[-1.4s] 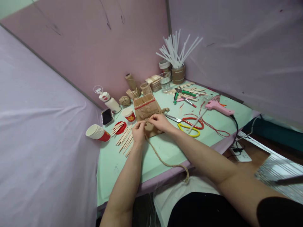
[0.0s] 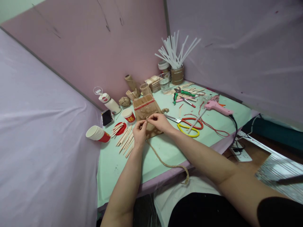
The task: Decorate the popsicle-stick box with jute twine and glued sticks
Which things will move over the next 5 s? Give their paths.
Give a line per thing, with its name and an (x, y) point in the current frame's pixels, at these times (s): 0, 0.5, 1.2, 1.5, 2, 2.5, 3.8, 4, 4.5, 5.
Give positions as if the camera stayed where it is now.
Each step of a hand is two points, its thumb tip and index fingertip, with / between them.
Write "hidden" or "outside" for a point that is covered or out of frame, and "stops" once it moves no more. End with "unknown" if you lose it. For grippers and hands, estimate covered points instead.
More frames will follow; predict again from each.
left hand: (146, 122)/(147, 122) (148, 123)/(147, 125) (149, 123)/(147, 122) (150, 124)/(147, 122) (150, 124)/(146, 123) (151, 123)/(152, 126) (155, 125)/(156, 129) (153, 124)/(155, 127) (149, 124)/(152, 124) (150, 124)/(152, 125)
right hand: (148, 120)/(148, 121) (149, 125)/(146, 125) (148, 120)/(149, 121) (150, 118)/(150, 120) (151, 117)/(151, 118) (149, 118)/(150, 122) (153, 116)/(155, 120) (152, 115)/(154, 119) (150, 116)/(150, 117) (149, 120)/(150, 120)

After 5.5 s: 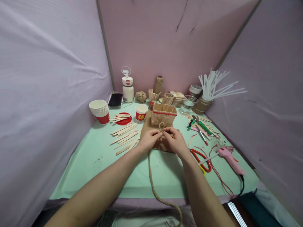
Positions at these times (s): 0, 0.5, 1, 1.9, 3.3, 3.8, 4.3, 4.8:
thick braided jute rope: (151, 179) (150, 169) (157, 156) (158, 146) (157, 155) (157, 157) (157, 158) (156, 160)
left hand: (164, 133)/(162, 138) (169, 135)/(167, 139) (171, 131)/(169, 137) (166, 132)/(166, 138) (167, 131)/(166, 137) (169, 132)/(168, 136) (168, 132)/(168, 135) (167, 132)/(165, 134)
right hand: (164, 132)/(162, 132) (169, 131)/(164, 131) (173, 131)/(169, 129) (172, 130)/(169, 133) (171, 127)/(170, 133) (170, 127)/(170, 133) (170, 128)/(170, 133) (170, 130)/(167, 133)

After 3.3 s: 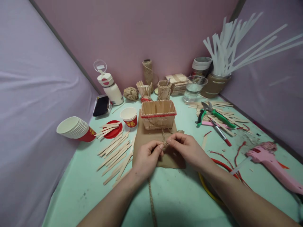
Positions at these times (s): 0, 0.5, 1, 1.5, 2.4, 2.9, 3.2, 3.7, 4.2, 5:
thick braided jute rope: (151, 190) (150, 194) (151, 197) (150, 197) (152, 199) (155, 198) (156, 201) (153, 200) (158, 200) (156, 197)
left hand: (164, 144)/(165, 153) (166, 146)/(168, 149) (165, 146)/(166, 147) (164, 145)/(163, 145) (164, 145)/(165, 147) (165, 146)/(164, 148) (166, 146)/(163, 146) (168, 148)/(167, 151) (168, 150)/(166, 153) (167, 147)/(166, 150)
right hand: (168, 138)/(169, 145) (166, 138)/(169, 145) (167, 140)/(168, 146) (167, 141)/(165, 145) (169, 144)/(168, 146) (169, 145)/(167, 146) (166, 144)/(167, 146) (167, 141)/(168, 146) (170, 139)/(173, 144) (170, 140)/(166, 141)

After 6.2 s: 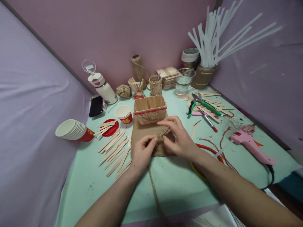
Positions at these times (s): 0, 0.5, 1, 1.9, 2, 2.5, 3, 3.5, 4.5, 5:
left hand: (157, 138)/(159, 139) (159, 140)/(161, 140) (159, 139)/(160, 140) (161, 141)/(164, 138) (162, 141)/(164, 139) (159, 139)/(161, 139) (160, 141)/(162, 146) (160, 141)/(162, 145) (160, 142)/(163, 146) (159, 140)/(162, 143)
right hand: (165, 136)/(158, 124) (165, 133)/(162, 134) (162, 136)/(161, 138) (165, 127)/(164, 131) (166, 127)/(164, 131) (168, 126)/(160, 126) (163, 133)/(164, 137) (166, 132)/(167, 135) (163, 135)/(162, 138) (168, 132)/(161, 130)

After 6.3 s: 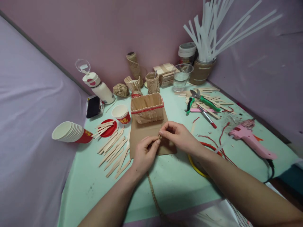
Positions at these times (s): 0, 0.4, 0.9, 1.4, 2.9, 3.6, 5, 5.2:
right hand: (160, 131)/(162, 133) (161, 132)/(160, 129) (161, 133)/(160, 134) (159, 134)/(159, 137) (159, 133)/(160, 136) (162, 128)/(159, 134) (162, 135)/(157, 127) (161, 135)/(159, 137)

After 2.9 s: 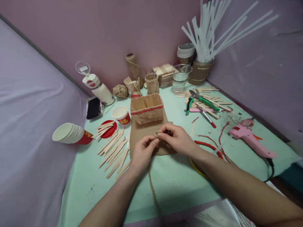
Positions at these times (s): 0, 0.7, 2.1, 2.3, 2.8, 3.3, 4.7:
red and yellow handled scissors: (203, 154) (203, 154) (203, 154) (203, 154) (203, 154) (203, 154) (190, 156)
left hand: (159, 140)/(159, 141) (159, 140)/(160, 142) (157, 139)/(159, 138) (158, 140)/(160, 139) (159, 140)/(163, 138) (159, 140)/(162, 140) (137, 127)/(140, 127)
right hand: (159, 133)/(160, 136) (161, 128)/(159, 134) (162, 135)/(156, 128) (161, 135)/(159, 137) (162, 129)/(163, 132) (159, 132)/(160, 133) (166, 145)/(170, 138)

